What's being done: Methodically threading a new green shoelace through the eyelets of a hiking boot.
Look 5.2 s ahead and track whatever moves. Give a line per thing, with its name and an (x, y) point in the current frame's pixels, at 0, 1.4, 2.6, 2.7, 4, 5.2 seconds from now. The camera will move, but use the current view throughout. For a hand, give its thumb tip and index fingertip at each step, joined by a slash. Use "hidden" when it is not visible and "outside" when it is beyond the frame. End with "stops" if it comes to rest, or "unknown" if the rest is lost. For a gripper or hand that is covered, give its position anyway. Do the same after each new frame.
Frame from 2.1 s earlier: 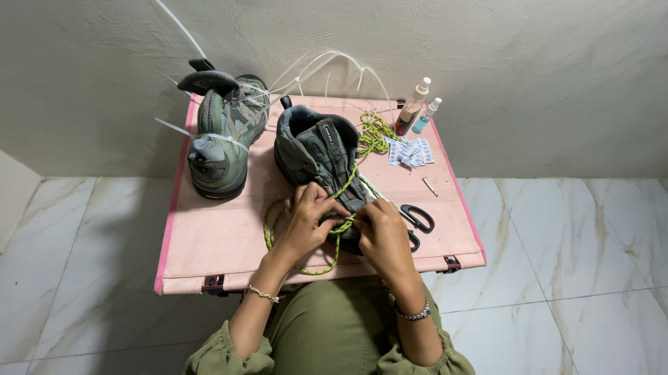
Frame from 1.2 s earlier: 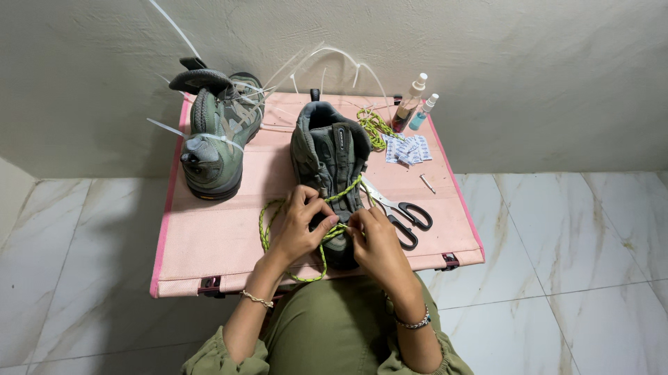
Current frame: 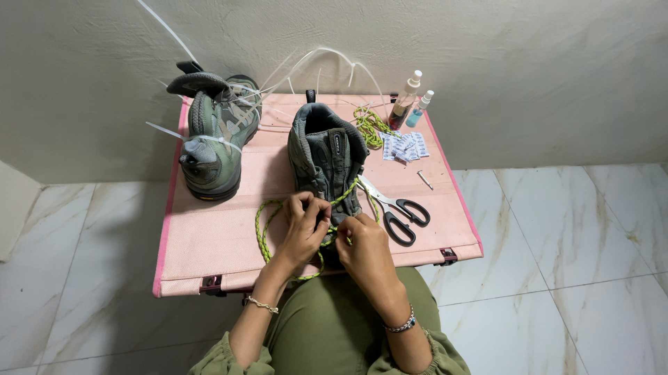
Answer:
green patterned shoelace: (331, 231) (330, 228) (329, 225) (327, 224) (320, 234) (314, 230)
left hand: (327, 221)/(325, 217) (327, 222)/(327, 218) (326, 229)/(325, 218) (326, 229)/(324, 216) (330, 215)/(326, 215) (311, 206)/(318, 214)
right hand: (340, 237)/(341, 235) (334, 233)/(340, 234) (334, 229)/(337, 226) (334, 228)/(336, 224) (325, 232)/(331, 222) (322, 232)/(331, 224)

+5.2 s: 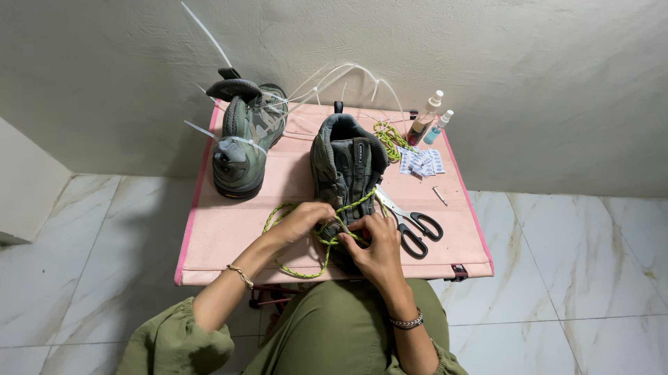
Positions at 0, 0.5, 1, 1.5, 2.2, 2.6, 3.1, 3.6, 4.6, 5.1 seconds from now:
green patterned shoelace: (332, 235) (326, 223) (336, 231) (330, 238) (329, 231) (339, 239) (329, 229) (338, 220) (338, 241) (336, 230)
left hand: (330, 213)/(336, 221) (258, 169)/(256, 192) (338, 230)/(332, 206) (335, 219)/(335, 233) (284, 221)/(285, 212) (340, 232)/(331, 228) (318, 203)/(321, 218) (319, 191)/(302, 177) (347, 225)/(339, 222) (352, 233)/(335, 236)
right hand: (340, 238)/(349, 231) (341, 239)/(350, 232) (354, 240)/(350, 229) stops

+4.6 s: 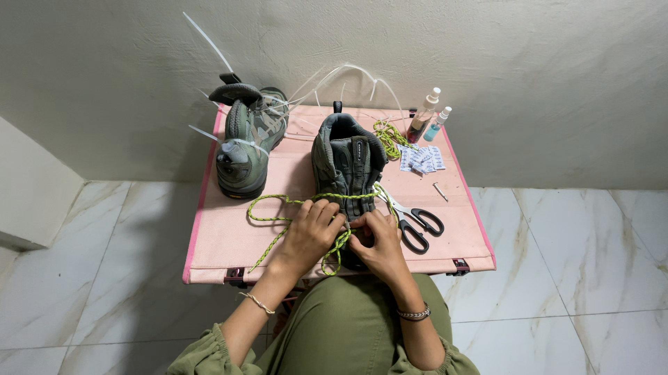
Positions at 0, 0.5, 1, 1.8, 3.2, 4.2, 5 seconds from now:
green patterned shoelace: (338, 237) (337, 227) (338, 225) (348, 235) (339, 221) stops
left hand: (347, 222)/(338, 219) (352, 229)/(336, 233) (325, 195)/(325, 213) (342, 233)/(340, 213) (319, 195)/(324, 206) (295, 186)/(302, 198) (299, 187)/(303, 198)

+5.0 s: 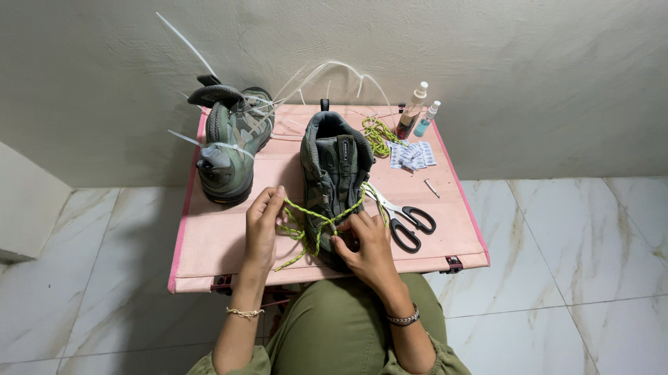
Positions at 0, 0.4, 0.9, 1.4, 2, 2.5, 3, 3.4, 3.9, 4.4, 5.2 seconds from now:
green patterned shoelace: (324, 222) (337, 216) (332, 222) (328, 227) (321, 222) (324, 222) (327, 220) (336, 216) (328, 215) (333, 216) (341, 223)
left hand: (282, 190)/(287, 201) (338, 226)/(331, 213) (324, 225)/(323, 222) (329, 220)/(319, 234) (321, 218)/(318, 227) (327, 221)/(326, 222) (326, 223)/(322, 222) (337, 222)/(329, 219) (333, 223)/(325, 212) (325, 189)/(323, 189) (317, 226)/(317, 217)
right hand: (333, 240)/(341, 231) (336, 234)/(338, 226) (338, 228)/(340, 229) (331, 238)/(340, 232) (335, 233)/(341, 226) (337, 232)/(340, 232) (331, 237)/(338, 231) (332, 236)/(338, 230) (354, 220)/(351, 208) (364, 215)/(362, 204) (392, 219)/(369, 229)

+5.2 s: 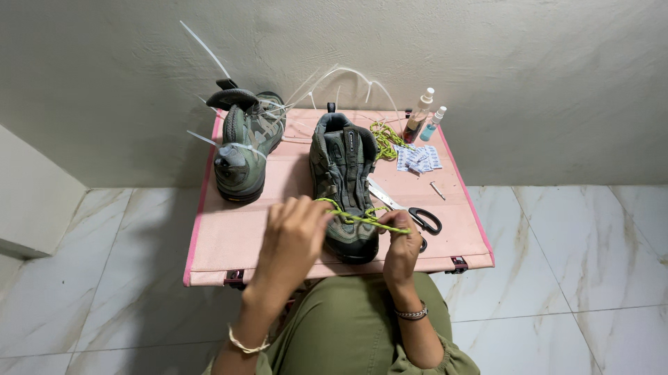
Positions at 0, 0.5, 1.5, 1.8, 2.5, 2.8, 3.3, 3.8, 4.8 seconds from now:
green patterned shoelace: (353, 218) (336, 221) (322, 220) (329, 208) (345, 213) (341, 209) (337, 208) (361, 256) (360, 253)
left hand: (330, 219)/(331, 210) (317, 210)/(328, 189) (346, 206)/(362, 211) (369, 233)/(369, 246) (373, 227)/(372, 231) (361, 226)/(360, 226) (366, 229)/(366, 227) (374, 234)/(373, 238) (373, 213)/(370, 204)
right hand: (402, 215)/(379, 225) (356, 261)/(340, 242) (349, 297)/(344, 315) (378, 217)/(362, 223) (385, 207)/(371, 210) (379, 212)/(371, 200) (370, 221)/(372, 227) (377, 222)/(376, 230) (382, 219)/(384, 215)

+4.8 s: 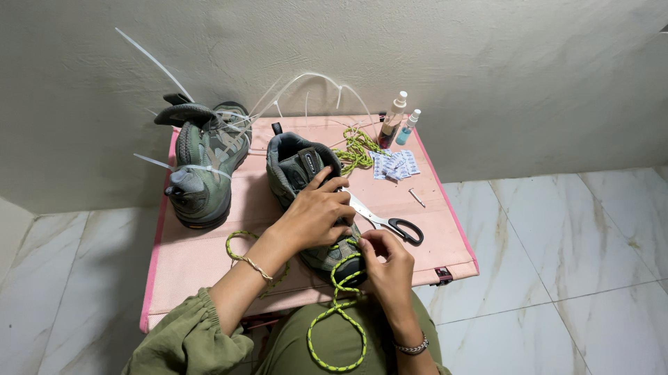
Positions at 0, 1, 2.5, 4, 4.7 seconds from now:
left hand: (351, 232)/(346, 223) (366, 232)/(355, 221) (363, 228)/(355, 219) (369, 218)/(359, 215) (365, 224)/(357, 214)
right hand: (360, 240)/(362, 235) (362, 242)/(365, 244) (360, 237)/(364, 243) (371, 231)/(371, 235) (363, 236)/(367, 238)

